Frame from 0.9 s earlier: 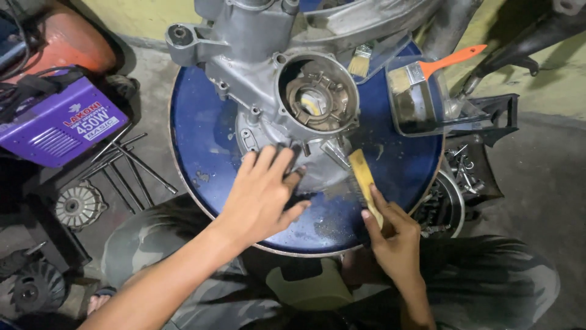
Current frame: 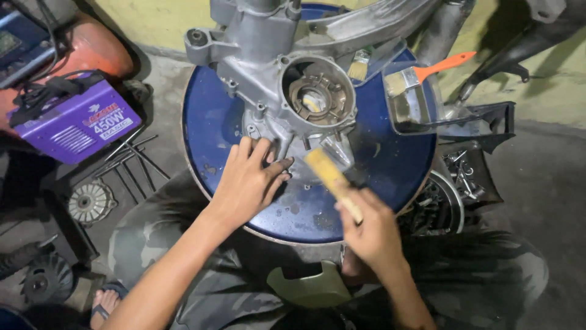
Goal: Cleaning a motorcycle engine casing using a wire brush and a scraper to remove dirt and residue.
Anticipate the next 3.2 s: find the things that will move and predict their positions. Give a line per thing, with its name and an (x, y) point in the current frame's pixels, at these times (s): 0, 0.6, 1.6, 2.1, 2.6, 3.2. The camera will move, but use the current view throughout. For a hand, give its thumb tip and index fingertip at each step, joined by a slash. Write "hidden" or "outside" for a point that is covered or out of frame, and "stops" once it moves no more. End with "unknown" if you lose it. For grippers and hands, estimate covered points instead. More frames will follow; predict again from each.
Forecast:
wire brush with yellow wooden handle: (333, 184) (346, 178) (346, 172) (347, 169) (327, 189) (342, 182)
right hand: (338, 210)/(338, 200) (360, 207)/(353, 192) (355, 197)/(349, 173) (350, 194)/(350, 177) (336, 211)/(329, 193) (355, 207)/(349, 189)

